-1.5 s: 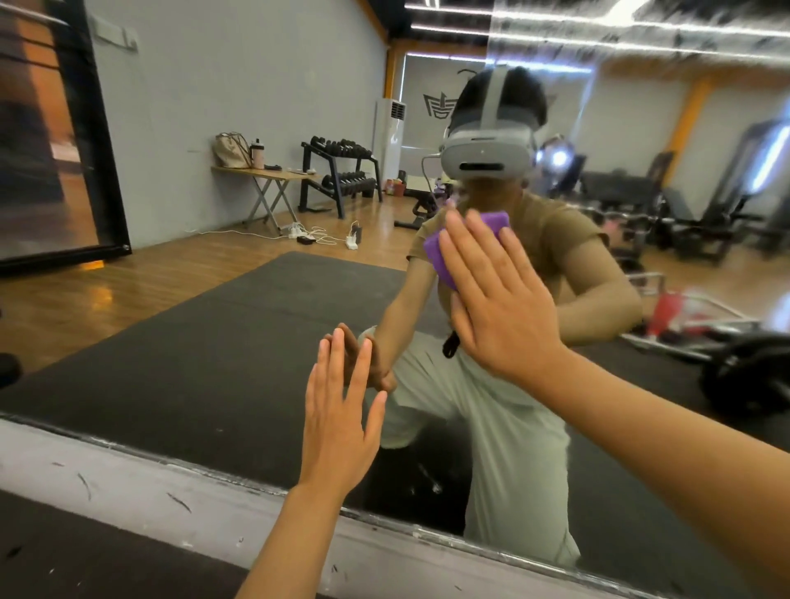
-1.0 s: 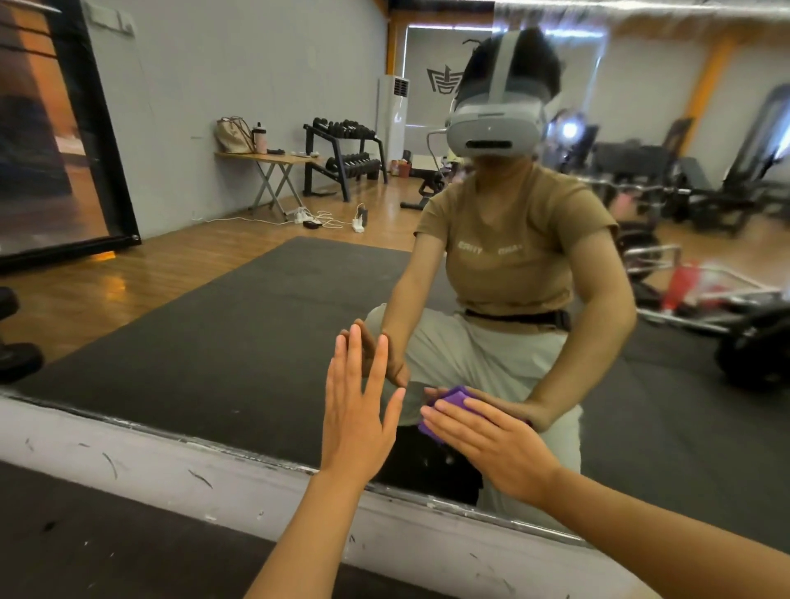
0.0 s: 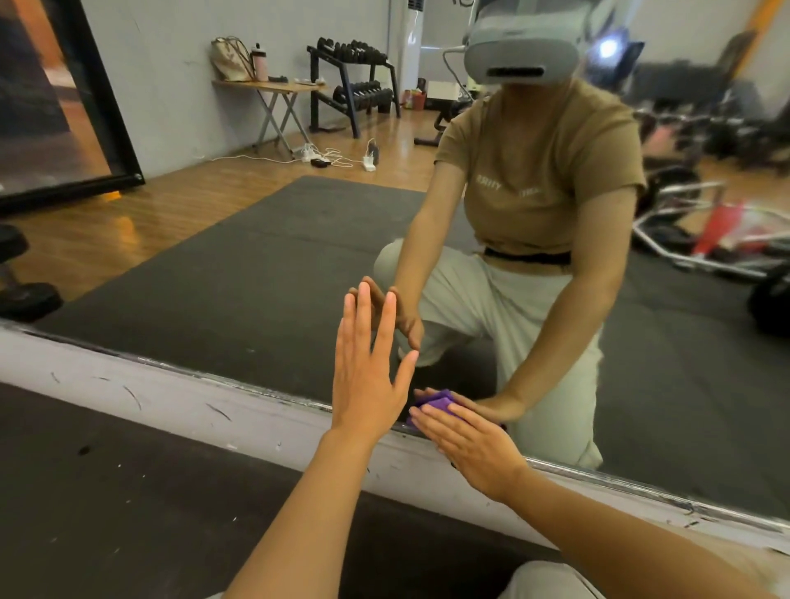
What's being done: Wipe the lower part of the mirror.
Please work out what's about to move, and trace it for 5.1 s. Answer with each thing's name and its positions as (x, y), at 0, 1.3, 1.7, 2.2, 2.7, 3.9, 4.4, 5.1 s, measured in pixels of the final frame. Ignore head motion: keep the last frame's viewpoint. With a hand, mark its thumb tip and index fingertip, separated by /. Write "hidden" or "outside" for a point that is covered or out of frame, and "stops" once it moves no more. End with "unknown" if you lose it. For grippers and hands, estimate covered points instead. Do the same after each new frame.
purple cleaning cloth: (434, 408) (482, 351) (506, 320) (496, 404) (604, 288) (618, 416) (693, 385) (690, 474)
left hand: (412, 349)/(384, 292) (408, 358)/(370, 303) (429, 361)/(395, 304) (444, 373)/(437, 318) (450, 374)/(440, 318) (554, 371)/(524, 310) (594, 375)/(553, 323) (667, 372)/(549, 315)
right hand: (456, 444)/(422, 417) (499, 378)/(468, 342) (504, 350)/(489, 308) (525, 430)/(477, 405) (576, 316)/(606, 269) (628, 448)/(595, 414) (697, 421)/(692, 379) (695, 508)/(665, 459)

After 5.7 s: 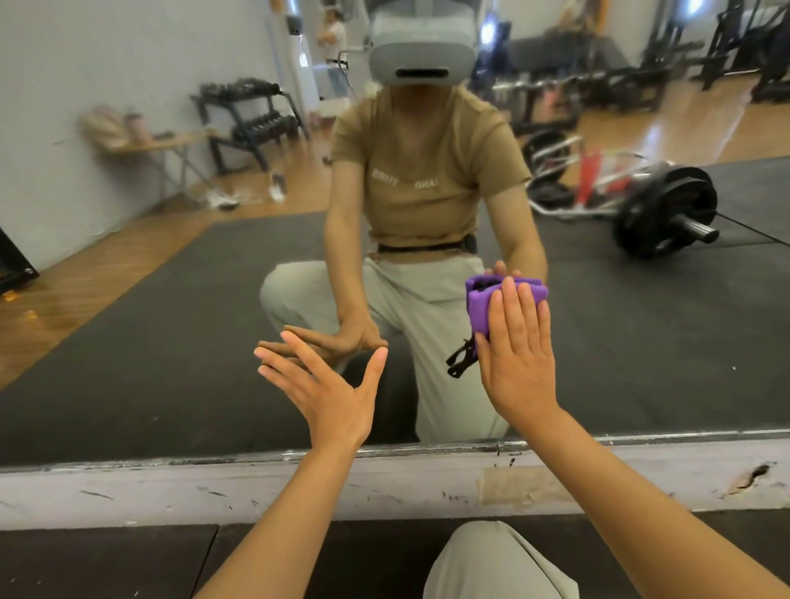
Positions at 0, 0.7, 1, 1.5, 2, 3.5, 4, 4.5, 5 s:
purple cleaning cloth: (505, 304) (501, 363) (495, 281) (511, 399) (492, 298) (457, 273) (418, 218) outside hidden
left hand: (384, 348)/(282, 332) (393, 350)/(290, 328) (390, 345)/(289, 330) (387, 347)/(288, 331) (390, 349)/(291, 321) (328, 338)/(307, 283) (302, 268)/(288, 217) outside unknown
right hand: (485, 325)/(504, 285) (487, 381)/(495, 345) (470, 307)/(490, 259) (514, 424)/(498, 391) (475, 319)/(485, 276) (460, 301)/(444, 259) (436, 236)/(409, 192) outside unknown

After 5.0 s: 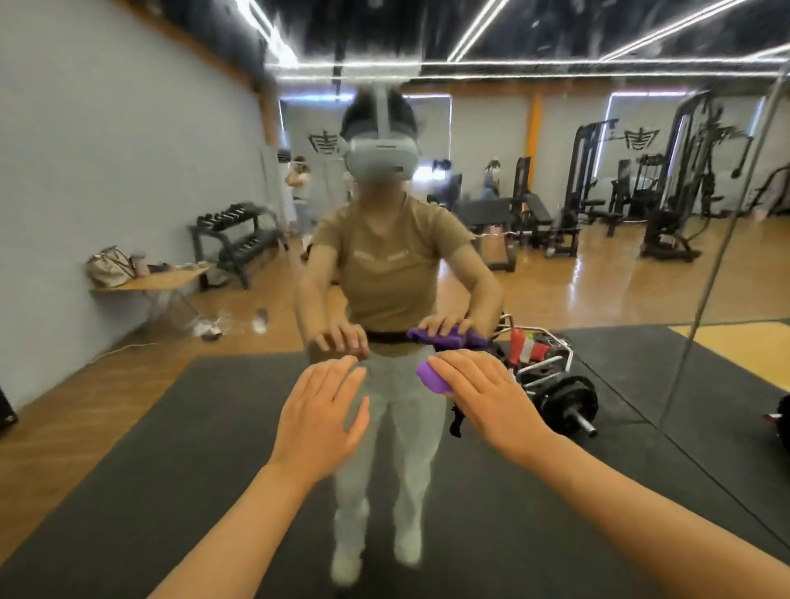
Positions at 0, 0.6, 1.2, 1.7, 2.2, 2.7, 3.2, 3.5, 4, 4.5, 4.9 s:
purple cleaning cloth: (442, 373) (481, 114) outside outside outside outside outside outside outside outside outside
left hand: (362, 393)/(356, 368) (395, 184)/(387, 150) outside outside outside outside outside outside outside outside outside
right hand: (446, 387)/(435, 353) (488, 136)/(483, 88) outside outside outside outside outside outside outside outside outside

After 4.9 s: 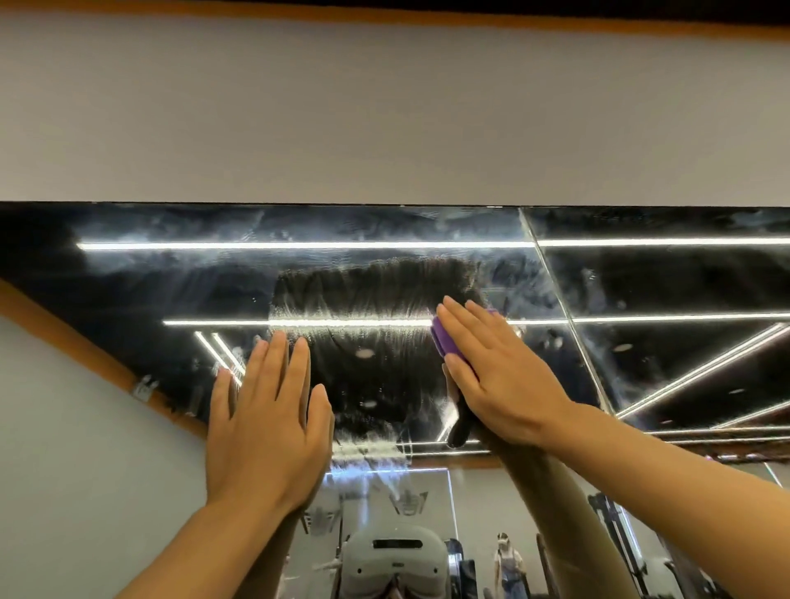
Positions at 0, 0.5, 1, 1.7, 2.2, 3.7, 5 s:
purple cleaning cloth: (459, 332) (493, 304) (511, 267) (511, 268) (400, 284) (349, 285) (280, 330)
left hand: (317, 387)/(297, 326) (317, 387)/(298, 337) (316, 387)/(297, 336) (317, 387)/(297, 335) (292, 382)/(266, 330) (229, 410)/(226, 344) (220, 423)/(222, 364)
right hand: (448, 356)/(437, 302) (487, 319)/(477, 273) (502, 273)/(504, 239) (498, 273)/(505, 240) (393, 294)/(384, 274) (321, 294)/(326, 252) (250, 352)/(252, 301)

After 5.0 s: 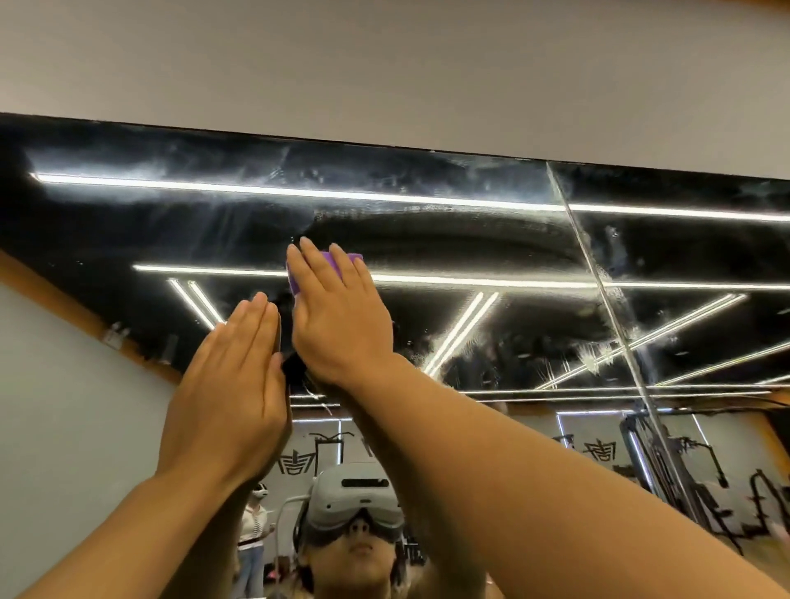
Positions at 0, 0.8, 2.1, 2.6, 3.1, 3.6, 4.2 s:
purple cleaning cloth: (325, 272) (564, 267) (453, 274) (352, 332) (575, 316) (323, 336) (573, 310)
left hand: (280, 357)/(270, 302) (296, 359)/(274, 302) (292, 358)/(273, 302) (285, 356)/(269, 300) stops
right hand: (297, 292)/(296, 240) (548, 275)/(559, 244) (434, 289)/(431, 242) (343, 365)/(326, 316) (555, 328)/(569, 287) (290, 362)/(282, 305) (560, 328)/(558, 284)

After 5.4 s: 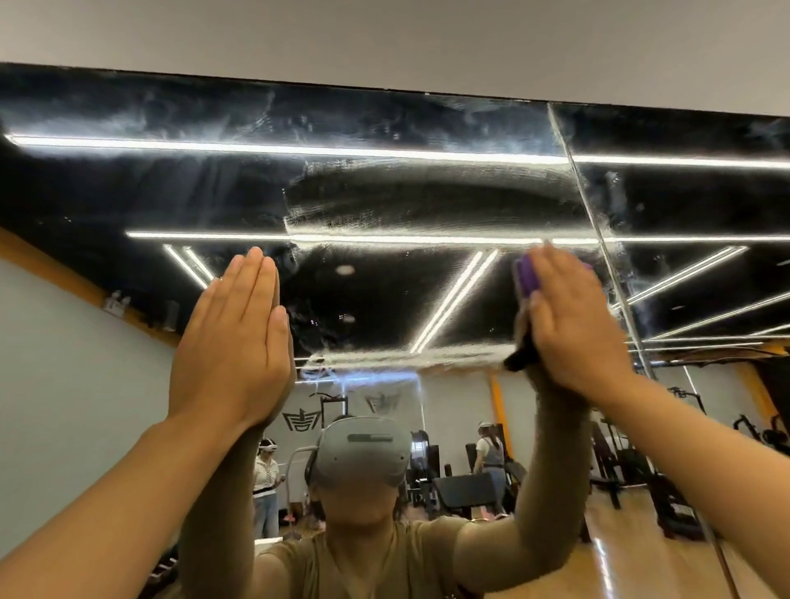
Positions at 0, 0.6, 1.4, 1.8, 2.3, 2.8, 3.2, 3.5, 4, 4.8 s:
purple cleaning cloth: (546, 274) (408, 301) (601, 305) (554, 317) (308, 391) (335, 286) (354, 494) (346, 359) (353, 471) (370, 355)
left hand: (280, 308)/(265, 255) (277, 333)/(266, 280) (281, 363)/(248, 303) (281, 370)/(248, 310) (249, 387)/(249, 327) (242, 392)/(245, 334) (252, 429)/(245, 364) (251, 432)/(244, 364) (254, 444)/(245, 374) (280, 463)/(273, 387)
right hand: (535, 295)/(536, 246) (381, 327)/(378, 269) (584, 330)/(591, 280) (534, 341)/(540, 285) (285, 452)/(263, 387) (310, 310)/(313, 253) (335, 554)/(321, 466) (321, 394)/(322, 330) (330, 519)/(324, 438) (344, 390)/(346, 326)

